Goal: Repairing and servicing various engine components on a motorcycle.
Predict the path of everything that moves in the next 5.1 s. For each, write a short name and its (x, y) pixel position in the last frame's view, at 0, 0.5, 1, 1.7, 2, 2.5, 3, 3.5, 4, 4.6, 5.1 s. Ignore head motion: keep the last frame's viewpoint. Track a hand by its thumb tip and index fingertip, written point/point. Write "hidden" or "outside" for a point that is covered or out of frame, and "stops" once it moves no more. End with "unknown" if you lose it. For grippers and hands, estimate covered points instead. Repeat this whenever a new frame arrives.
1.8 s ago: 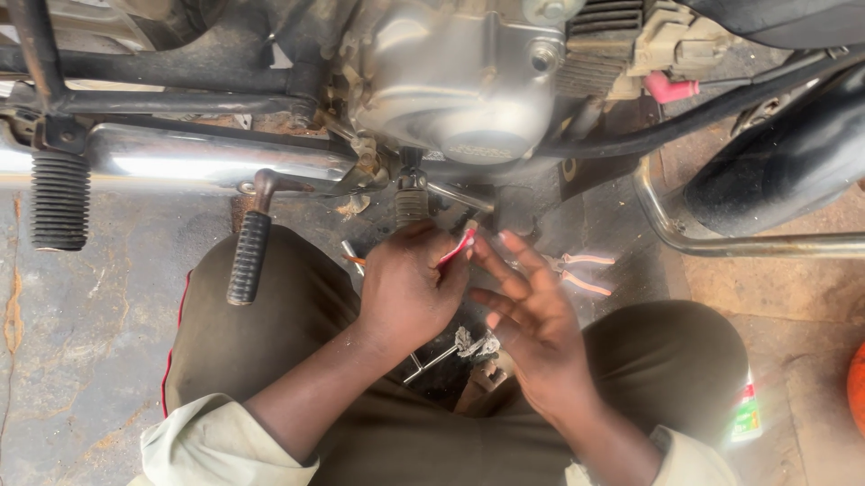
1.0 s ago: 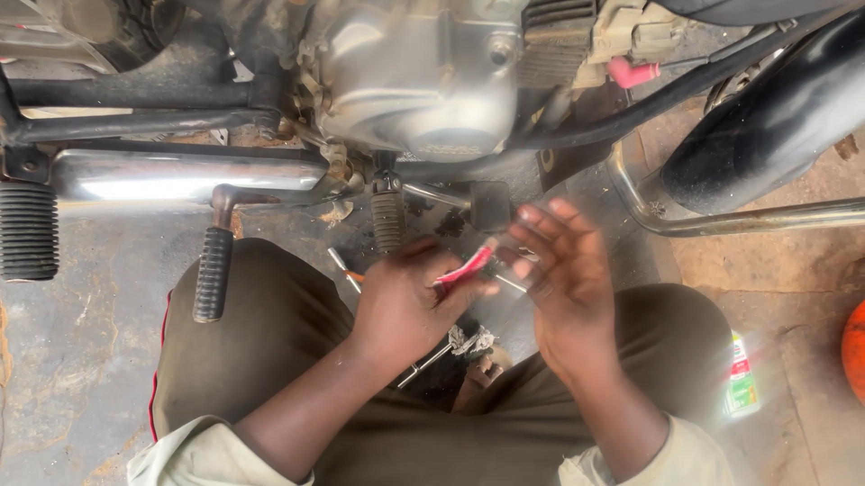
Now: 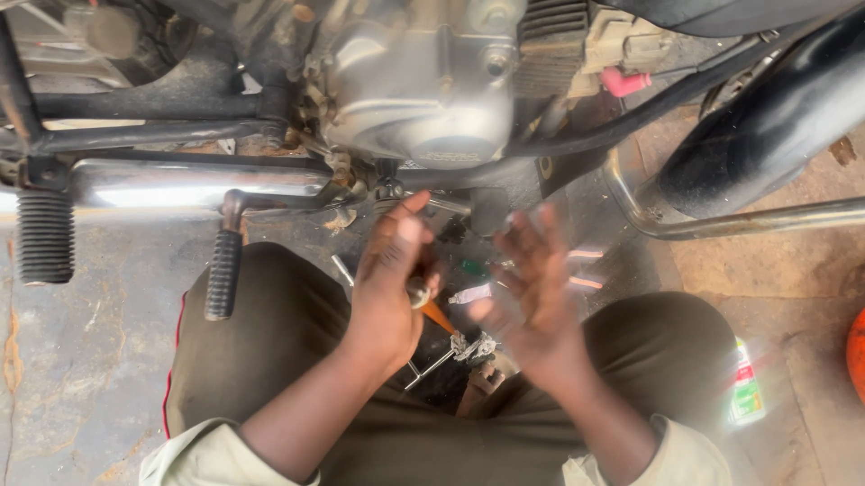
orange oil dipstick: (432, 311) hidden hidden (420, 243) (417, 228) (431, 242) (435, 244) (461, 258) (468, 260) (465, 256) (459, 260)
left hand: (429, 234)/(422, 195) (451, 235)/(453, 215) (445, 262)/(442, 244) (431, 252)/(440, 237) (432, 242)/(440, 232) (439, 254)/(452, 233) (445, 254)/(455, 237) (472, 273)/(485, 245) (477, 274)/(473, 257) (478, 275)/(487, 245) (479, 281)/(465, 270)
right hand: (492, 288)/(551, 207) (496, 268)/(490, 206) (578, 166)/(578, 143) (463, 390)/(511, 307) (449, 374)/(486, 303) (536, 382)/(503, 260) (483, 383)/(471, 283) (494, 330)/(490, 274) (488, 349)/(477, 293) (489, 349)/(478, 283) (487, 354)/(472, 291)

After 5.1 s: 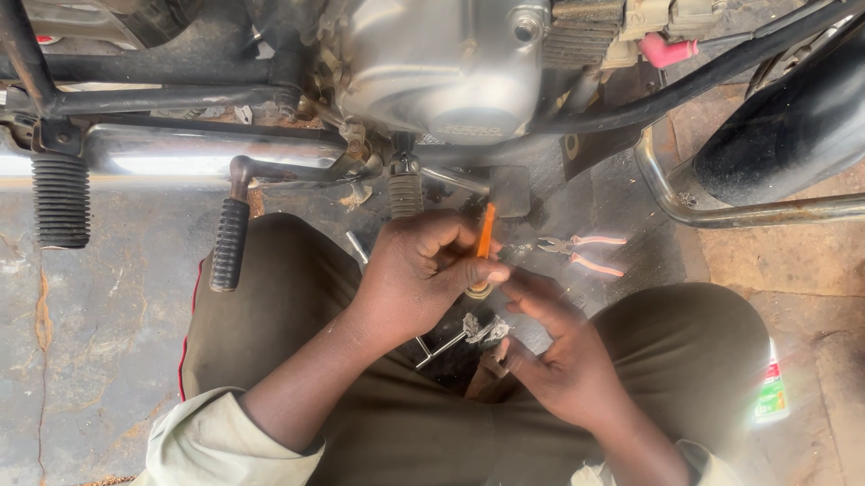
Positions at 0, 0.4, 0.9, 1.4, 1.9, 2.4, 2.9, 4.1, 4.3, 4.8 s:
orange oil dipstick: (484, 248) (466, 236) (477, 247) (461, 234) (459, 239) (468, 237) (470, 240) (461, 241) (458, 249) (394, 185)
dirty white rag: (484, 329) (484, 329) (484, 329) (484, 329) (484, 329) (484, 329) (484, 329) hidden hidden (394, 254)
left hand: (504, 271)/(489, 259) (493, 257)/(461, 253) (499, 269)/(455, 256) (490, 257)/(445, 253) (490, 254)/(443, 253) (481, 253)/(491, 233) (470, 252)/(491, 225) (483, 268)/(500, 255) (464, 248)/(480, 236) (384, 184)/(406, 166)
right hand: (506, 346)/(494, 281) (508, 342)/(490, 269) (499, 342)/(488, 285) (509, 339)/(483, 286) (479, 345)/(493, 266) (508, 337)/(495, 262) (494, 344)/(487, 275) (483, 274)/(449, 250) (488, 322)/(429, 264) (536, 292)/(527, 252)

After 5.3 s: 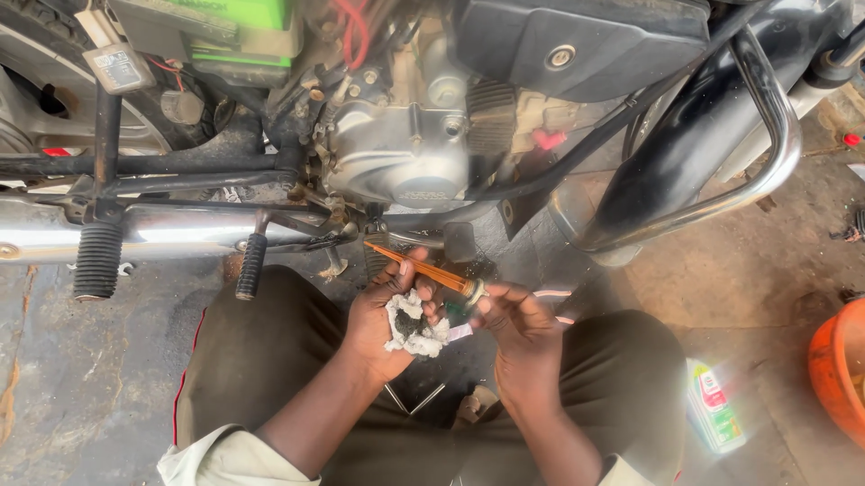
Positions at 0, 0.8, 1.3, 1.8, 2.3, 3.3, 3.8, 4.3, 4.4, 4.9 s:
orange oil dipstick: (430, 270) (518, 255) (518, 250) (510, 255) (505, 255) (551, 213) (454, 127) (438, 135) (425, 129) (427, 147)
dirty white rag: (415, 325) hidden hidden (490, 122) (441, 173) (388, 215) (409, 359) (426, 357) (429, 356) (414, 369)
left hand: (404, 265)/(424, 258) (463, 150)/(466, 139) (467, 159)/(456, 145) (467, 91)/(490, 78) (465, 154)/(450, 150) (374, 182)/(403, 140) (444, 324)/(441, 322) (449, 333)/(448, 332) (451, 334)/(452, 336) (441, 345)/(434, 349)
right hand: (486, 307)/(486, 293) (574, 287)/(573, 277) (570, 277)/(569, 272) (564, 276)/(559, 272) (557, 277)/(554, 271) (604, 244)/(606, 234) (498, 114)/(474, 103) (456, 132)/(459, 122) (447, 125)/(446, 113) (445, 154)/(441, 136)

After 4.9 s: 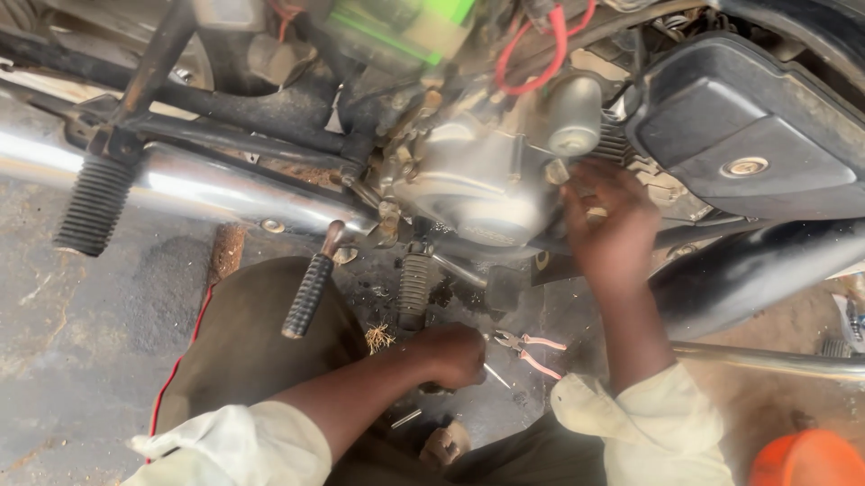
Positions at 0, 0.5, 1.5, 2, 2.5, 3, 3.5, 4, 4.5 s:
orange oil dipstick: (556, 171) (561, 178) (815, 243) (659, 183) (591, 178) (570, 175) (569, 174) stops
left hand: (475, 375)/(463, 374) (464, 384)/(460, 377) (441, 405)/(433, 397) (436, 400)/(432, 395) (434, 398)/(430, 395) (435, 393)/(431, 390) (436, 395)/(430, 392) (456, 404)/(449, 399) (454, 405)/(447, 396)
right hand: (572, 187)/(579, 166) (548, 190)/(569, 172) outside (690, 200)/(728, 186) (607, 188)/(628, 169) (574, 171)/(577, 163) (572, 186)/(573, 167) (561, 158)/(578, 169) (568, 185)/(568, 169)

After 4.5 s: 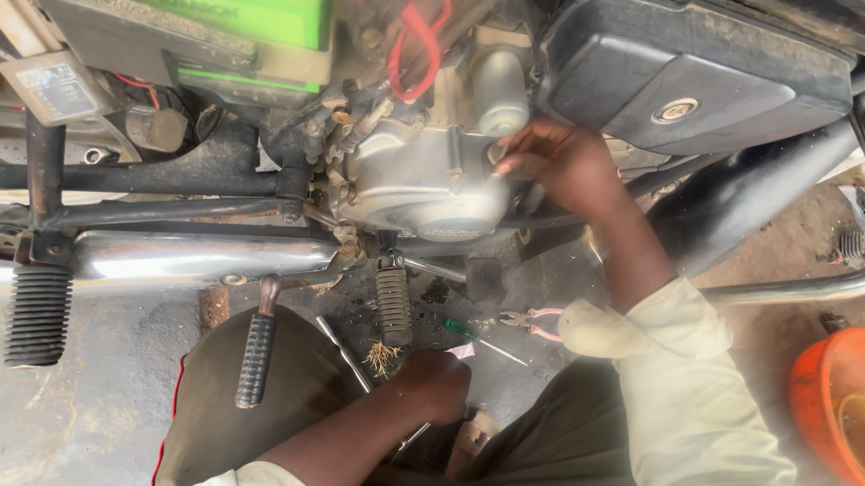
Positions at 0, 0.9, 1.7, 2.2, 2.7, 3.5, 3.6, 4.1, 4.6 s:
right hand: (505, 164)/(501, 148) (516, 150)/(507, 140) (490, 143)/(508, 147) (508, 144)/(492, 144) (501, 163)/(497, 143) (518, 152)/(522, 144) (508, 162)/(510, 145) (505, 162)/(504, 147) (517, 157)/(511, 142)

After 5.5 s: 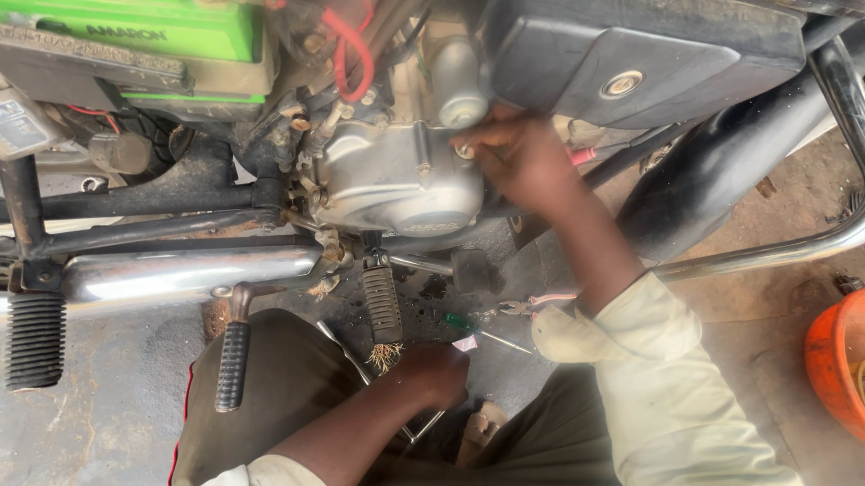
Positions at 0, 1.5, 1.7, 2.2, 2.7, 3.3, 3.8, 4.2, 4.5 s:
right hand: (478, 150)/(452, 143) (469, 158)/(458, 142) (459, 160)/(458, 143) (456, 143)/(460, 138) (464, 130)/(475, 138) (483, 143)/(458, 140) (454, 146)/(477, 136) (473, 152)/(470, 138) (489, 135)/(481, 130)

